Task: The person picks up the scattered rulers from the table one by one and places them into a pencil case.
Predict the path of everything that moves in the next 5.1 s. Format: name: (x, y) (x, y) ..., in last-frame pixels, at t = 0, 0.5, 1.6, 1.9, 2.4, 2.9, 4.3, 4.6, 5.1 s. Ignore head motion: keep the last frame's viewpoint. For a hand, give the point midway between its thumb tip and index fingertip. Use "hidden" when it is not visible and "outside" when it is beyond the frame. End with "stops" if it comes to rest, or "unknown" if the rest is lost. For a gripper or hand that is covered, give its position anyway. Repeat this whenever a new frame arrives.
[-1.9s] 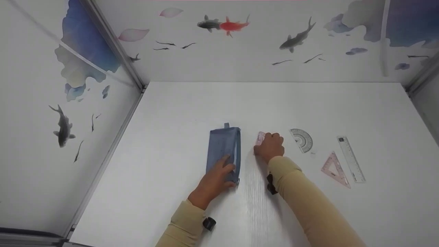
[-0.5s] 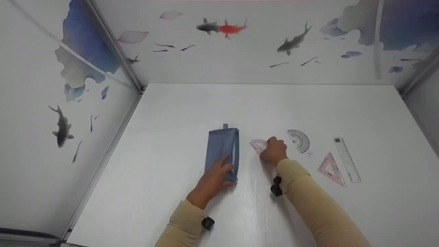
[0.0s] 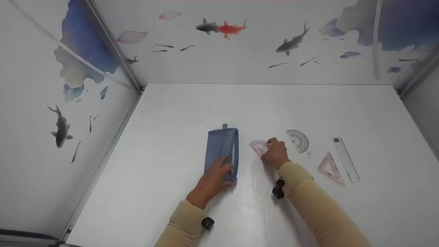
pink protractor: (261, 148) (263, 149) (265, 152) (265, 152) (265, 152) (261, 152) (243, 156) (241, 157) (238, 157)
right hand: (269, 150) (271, 151) (276, 152) (275, 151) (275, 151) (271, 151) (253, 153) (249, 153) (244, 154)

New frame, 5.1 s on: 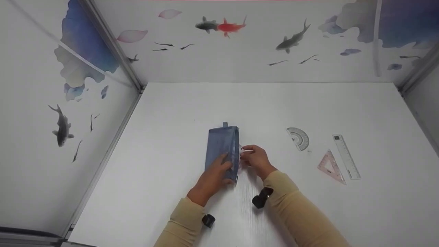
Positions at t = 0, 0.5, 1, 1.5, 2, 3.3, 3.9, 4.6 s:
right hand: (244, 152) (242, 152) (241, 152) (238, 152) (240, 151) (264, 140) (268, 140) (279, 140)

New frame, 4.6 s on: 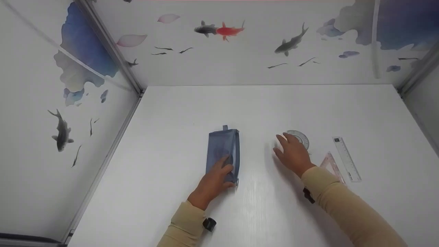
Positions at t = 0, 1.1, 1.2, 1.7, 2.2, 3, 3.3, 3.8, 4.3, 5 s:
right hand: (279, 142) (296, 139) (297, 139) (300, 140) (302, 139) (300, 140) (300, 140) stops

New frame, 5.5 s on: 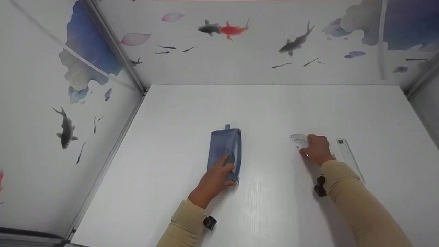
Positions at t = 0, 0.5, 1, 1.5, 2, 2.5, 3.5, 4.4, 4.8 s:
clear protractor with black markings: (301, 142) (301, 143) (301, 143) (299, 144) (298, 145) (294, 145) (278, 147) (263, 148) (258, 148)
right hand: (307, 144) (307, 144) (307, 144) (307, 144) (307, 143) (302, 142) (287, 144) (271, 145) (265, 145)

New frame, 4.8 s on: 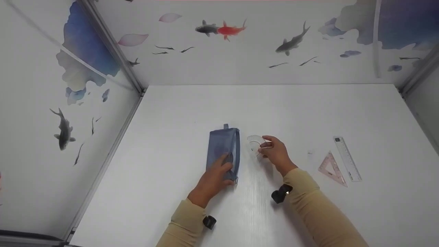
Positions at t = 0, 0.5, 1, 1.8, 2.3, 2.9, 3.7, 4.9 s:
clear protractor with black markings: (256, 147) (247, 149) (242, 150) (240, 151) hidden hidden hidden hidden
right hand: (264, 144) (255, 145) (248, 146) (242, 151) (239, 152) (238, 153) (236, 155) (246, 150)

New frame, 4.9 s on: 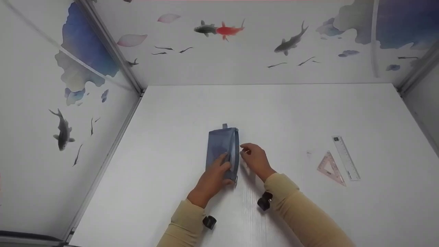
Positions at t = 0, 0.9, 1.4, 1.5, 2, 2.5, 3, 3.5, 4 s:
right hand: (245, 150) (256, 148) (266, 148) (267, 149) (275, 149) (284, 151) (298, 150) (308, 154) (317, 158)

